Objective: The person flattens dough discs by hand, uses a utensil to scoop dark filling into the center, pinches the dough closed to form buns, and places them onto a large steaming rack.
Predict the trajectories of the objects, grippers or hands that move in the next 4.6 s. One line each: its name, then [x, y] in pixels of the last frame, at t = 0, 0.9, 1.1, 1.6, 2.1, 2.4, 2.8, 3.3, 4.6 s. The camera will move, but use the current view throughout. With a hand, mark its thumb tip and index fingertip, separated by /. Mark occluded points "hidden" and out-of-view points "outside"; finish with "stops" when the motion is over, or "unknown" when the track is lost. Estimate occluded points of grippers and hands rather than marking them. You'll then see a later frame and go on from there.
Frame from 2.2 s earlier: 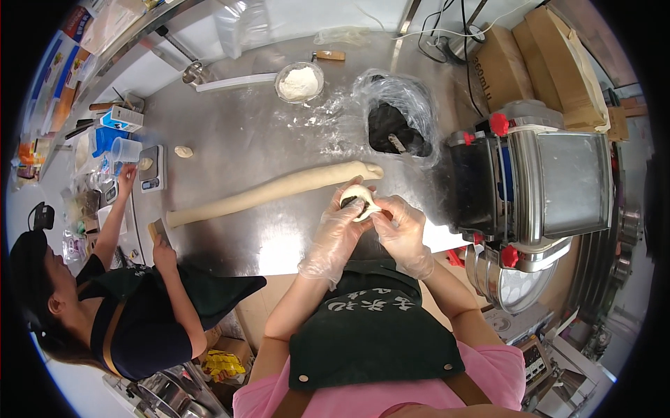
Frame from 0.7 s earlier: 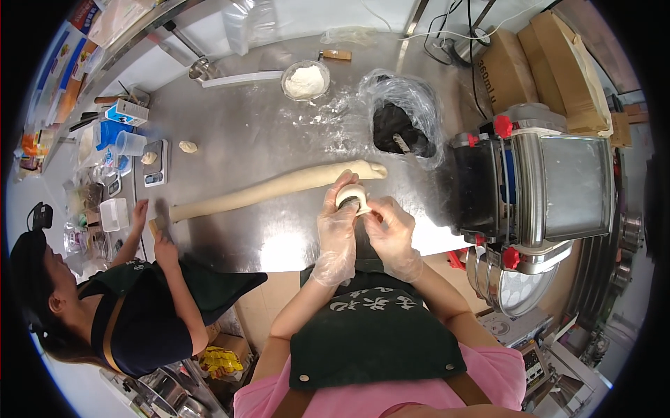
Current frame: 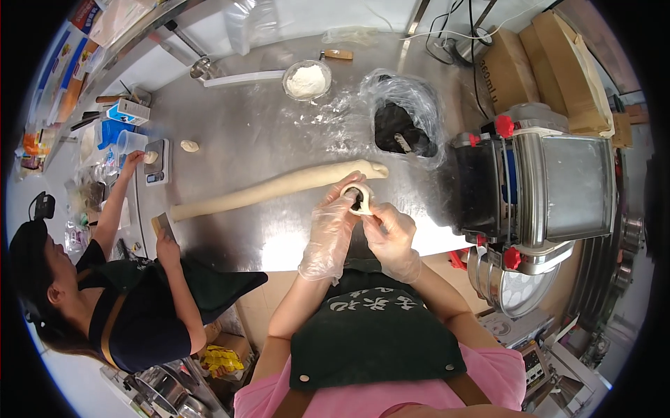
round filled dough bun: [357, 198] [363, 199] [361, 194] [364, 197] [366, 195] [365, 196] [367, 200] [368, 191] [357, 232]
left hand: [351, 194]/[357, 176] [363, 201]/[371, 175] [362, 198]/[364, 170] [365, 196]/[367, 168] [363, 196]/[365, 171] [366, 196]/[371, 174] [367, 203]/[373, 176] [338, 183]/[365, 160] [381, 190]/[393, 204]
right hand: [364, 214]/[370, 206] [367, 210]/[373, 201] [367, 207]/[374, 199] [368, 210]/[373, 199] [368, 208]/[373, 197] [368, 210]/[373, 199] [371, 212]/[376, 197] [372, 212]/[378, 203] [376, 238]/[356, 233]

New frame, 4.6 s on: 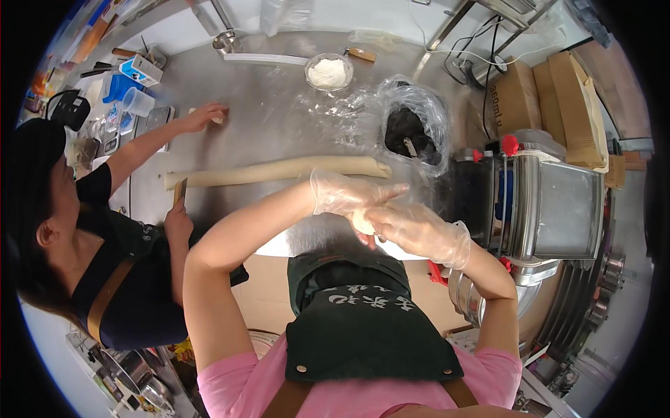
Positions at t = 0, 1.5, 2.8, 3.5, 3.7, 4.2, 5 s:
round filled dough bun: [363, 220] [414, 245] [348, 253] [360, 228] stops
left hand: [393, 184]/[398, 200] [423, 208]/[432, 225] [325, 234]/[366, 236] [344, 228]/[346, 208] unknown
right hand: [383, 227]/[366, 218] [419, 249]/[423, 236] [352, 258]/[362, 252] [368, 240]/[375, 219] [384, 242]/[384, 219] [383, 236]/[386, 214] [354, 237]/[367, 217]

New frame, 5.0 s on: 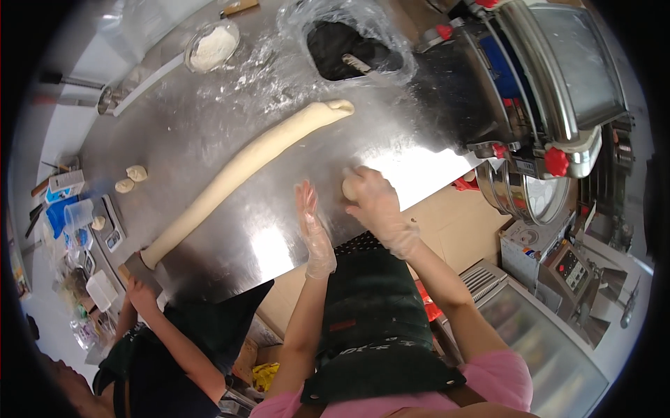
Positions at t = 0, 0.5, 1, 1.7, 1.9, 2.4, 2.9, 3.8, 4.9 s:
round filled dough bun: [352, 188] [458, 209] [555, 179] [557, 173] [557, 173] hidden hidden hidden hidden
small pale dough piece: [137, 173] [137, 173] [137, 173] [137, 173] [137, 173] [137, 173] [151, 172] hidden [319, 198]
left hand: [307, 216]/[299, 186] [356, 207]/[339, 186] [379, 183]/[356, 173] [352, 197]/[341, 190] [383, 160]/[379, 156] [269, 175]/[283, 152] [166, 173]/[141, 165] [362, 202]/[323, 166] [288, 226]/[275, 207]
right hand: [353, 204]/[354, 174] [443, 214]/[443, 194] [538, 179]/[545, 176] [520, 202]/[518, 202] [467, 217]/[468, 207] [307, 264]/[305, 261] [351, 219]/[351, 210] [397, 202]/[396, 198] [322, 242]/[305, 209]

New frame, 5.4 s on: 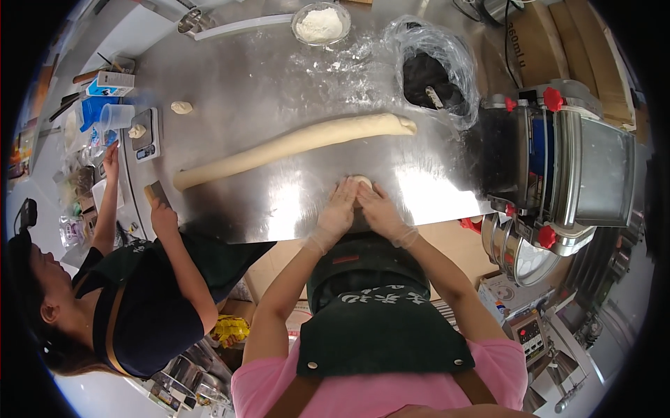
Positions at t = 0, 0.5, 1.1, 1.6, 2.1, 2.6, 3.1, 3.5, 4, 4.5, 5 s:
small pale dough piece: [361, 185] [360, 190] [358, 196] [384, 182] [395, 141] [389, 116] [387, 98] [387, 90] [420, 91] [414, 102] [410, 102]
flat metal filling spatula: [434, 98] [434, 98] [434, 98] [434, 98] [435, 106] [445, 97] [427, 101] [428, 95] [416, 117] [430, 128] [430, 127]
left hand: [350, 204]/[351, 181] [391, 200]/[381, 163] [356, 201]/[355, 187] [378, 179]/[380, 168] [382, 150]/[377, 136] [384, 132]/[379, 120] [378, 117]/[374, 104] [381, 107]/[378, 95] [399, 96]/[405, 90] [403, 109]/[396, 93] [392, 105]/[395, 98]
right hand: [366, 210]/[358, 190] [400, 195]/[407, 172] [365, 190]/[363, 184] [427, 149]/[432, 140] [433, 125]/[438, 121] [446, 110]/[439, 95] [432, 109]/[425, 105] [435, 121]/[429, 106] [428, 143]/[427, 132] [438, 157]/[434, 134] [438, 152]/[435, 134]

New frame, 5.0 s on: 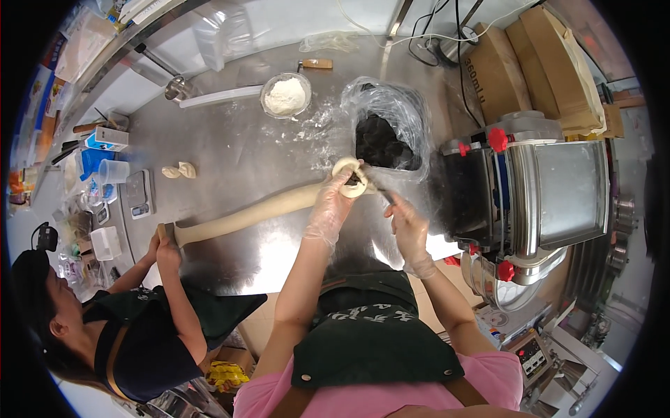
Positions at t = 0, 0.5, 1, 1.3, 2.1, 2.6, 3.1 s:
small pale dough piece: [350, 177] [334, 182] [337, 171] [349, 171] [348, 174] [345, 176] [354, 186]
flat metal filling spatula: [379, 189] [376, 171] [372, 156] [361, 182] [371, 186] [391, 162] [397, 173]
left hand: [347, 171]/[351, 162] [335, 178]/[333, 168] [319, 164]/[336, 159] [330, 158]/[349, 156] [352, 178]/[348, 158] [348, 176]/[348, 160] [357, 188]/[362, 171]
right hand: [393, 209]/[387, 193] [391, 157]/[379, 144] [389, 181]/[382, 171] [383, 207]/[370, 191] [388, 208]/[383, 191] [404, 185]/[398, 166] [370, 209]/[376, 195]

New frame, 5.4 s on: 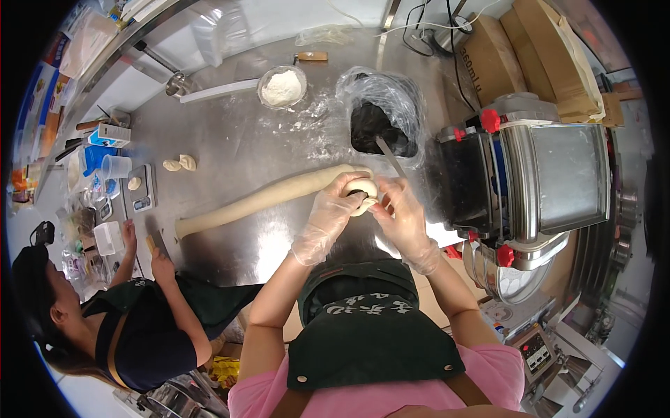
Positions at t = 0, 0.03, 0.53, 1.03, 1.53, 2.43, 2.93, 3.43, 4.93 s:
small pale dough piece: [360, 195] [360, 195] [357, 196] [351, 197] [361, 198] [362, 192] [368, 191] [361, 192] [390, 235]
left hand: [364, 197]/[368, 176] [365, 197]/[369, 177] [362, 194]/[360, 173] [354, 194]/[356, 173] [360, 200]/[371, 174] [361, 190]/[368, 172] [370, 193]/[367, 165] [330, 173]/[363, 172] [359, 215]/[400, 212]
right hand: [372, 206]/[378, 184] [371, 206]/[376, 185] [368, 209]/[376, 191] [364, 211]/[368, 198] [368, 209]/[372, 199] [369, 203]/[373, 191] [370, 200]/[374, 191] [364, 202]/[373, 179] [396, 249]/[398, 232]

